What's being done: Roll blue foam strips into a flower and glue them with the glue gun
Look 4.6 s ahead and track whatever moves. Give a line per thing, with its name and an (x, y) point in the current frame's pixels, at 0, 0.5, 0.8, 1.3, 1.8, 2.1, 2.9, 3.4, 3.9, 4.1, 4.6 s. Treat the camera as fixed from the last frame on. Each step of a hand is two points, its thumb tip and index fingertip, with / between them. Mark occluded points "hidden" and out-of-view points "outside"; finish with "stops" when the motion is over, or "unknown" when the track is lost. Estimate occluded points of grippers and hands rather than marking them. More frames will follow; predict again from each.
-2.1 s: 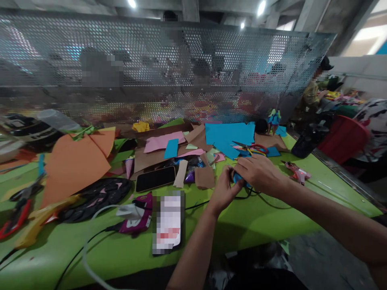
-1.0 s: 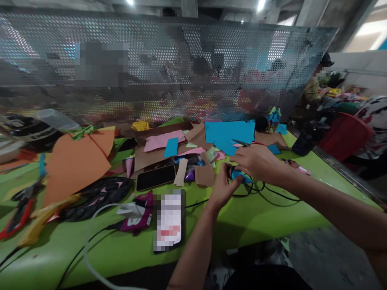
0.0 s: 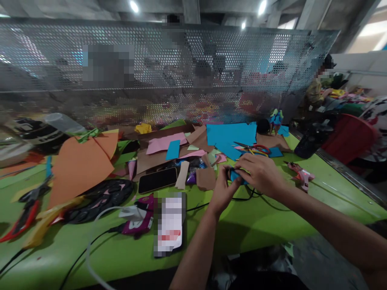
rolled blue foam flower: (236, 176) (236, 177) (237, 178) (239, 177) (237, 178) (238, 177) (238, 177) (237, 177) (230, 172) stops
left hand: (240, 176)/(233, 173) (241, 177)/(235, 173) (242, 178)/(235, 173) (244, 179)/(236, 173) (244, 178)/(237, 173) (244, 179)/(238, 173) (242, 177)/(237, 172) (242, 176)/(235, 173) (230, 172)/(230, 165) (225, 166)/(228, 166) (228, 167)/(232, 169)

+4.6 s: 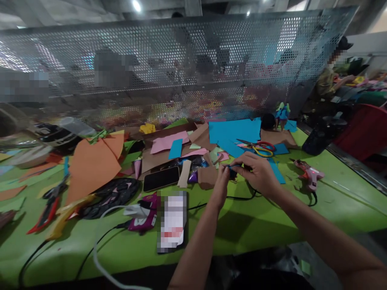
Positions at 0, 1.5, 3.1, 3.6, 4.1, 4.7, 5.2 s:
pink hot glue gun: (311, 173) (311, 173) (312, 174) (302, 164) (268, 170) (264, 171) (263, 172)
left hand: (228, 167)/(233, 168) (232, 179)/(229, 168) unknown
right hand: (233, 166)/(229, 167) (242, 173)/(239, 171) (304, 179)/(312, 185) (295, 178)/(297, 172) (266, 178)/(266, 180) (262, 179)/(267, 181) (262, 181)/(268, 183)

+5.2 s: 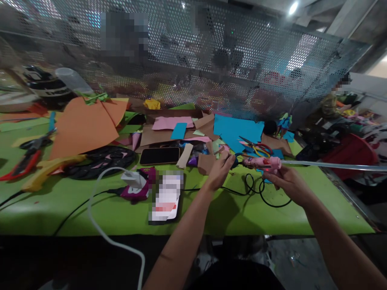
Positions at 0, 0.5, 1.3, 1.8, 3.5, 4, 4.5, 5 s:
rolled blue foam flower: (233, 162) (234, 162) (233, 162) (234, 162) hidden (227, 157) (231, 161) (233, 162)
pink hot glue gun: (267, 164) (267, 164) (266, 164) (267, 164) (291, 159) (308, 176) (318, 182) (318, 182)
right hand: (263, 173)/(266, 177) (263, 173)/(262, 172) (261, 173)/(256, 169) (262, 173)/(258, 170) (285, 167)/(278, 172) (302, 175)/(301, 186) (282, 171)/(282, 178) (237, 166)/(243, 173)

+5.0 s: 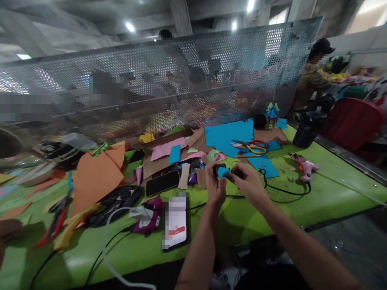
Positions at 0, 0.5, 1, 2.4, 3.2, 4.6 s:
rolled blue foam flower: (223, 172) (226, 176) (226, 178) (228, 182) (229, 182) (233, 182)
left hand: (223, 177)/(221, 166) (229, 185)/(221, 167) (230, 187)/(222, 169) (233, 191)/(223, 173) (232, 193)/(224, 173) (236, 192)/(227, 171)
right hand: (227, 174)/(236, 179) (231, 177)/(232, 179) (235, 179)/(232, 177) (238, 173)/(231, 176) (237, 172)/(234, 178) (234, 173)/(234, 175)

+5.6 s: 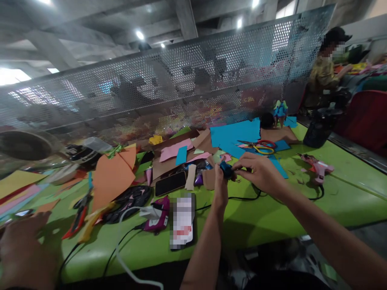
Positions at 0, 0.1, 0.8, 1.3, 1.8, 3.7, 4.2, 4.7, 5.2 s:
rolled blue foam flower: (226, 170) (227, 170) (229, 167) (226, 165) (231, 165) (227, 164) (227, 164) (228, 165) (234, 166)
left hand: (218, 167)/(228, 165) (219, 166)/(228, 165) (222, 164)/(233, 161) (221, 161)/(231, 163) (235, 172)/(233, 159) (228, 166)/(230, 162) unknown
right hand: (237, 170)/(232, 171) (237, 170)/(233, 172) (239, 166)/(235, 165) (241, 172)/(234, 168) (242, 171)/(236, 168) (241, 176)/(230, 171) (241, 176)/(232, 171) (242, 176)/(233, 172) (242, 172)/(236, 169)

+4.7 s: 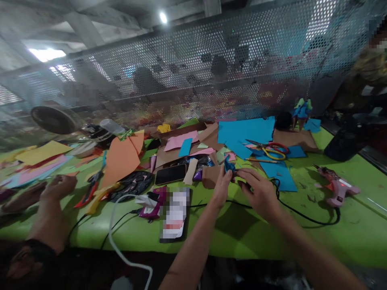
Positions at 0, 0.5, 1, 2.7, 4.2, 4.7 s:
rolled blue foam flower: (229, 167) (236, 169) (238, 172) (230, 166) stops
left hand: (231, 169)/(232, 161) (237, 173)/(239, 166) (243, 178)/(243, 168) (227, 167)/(231, 160) (230, 169)/(231, 160) (231, 169)/(231, 160)

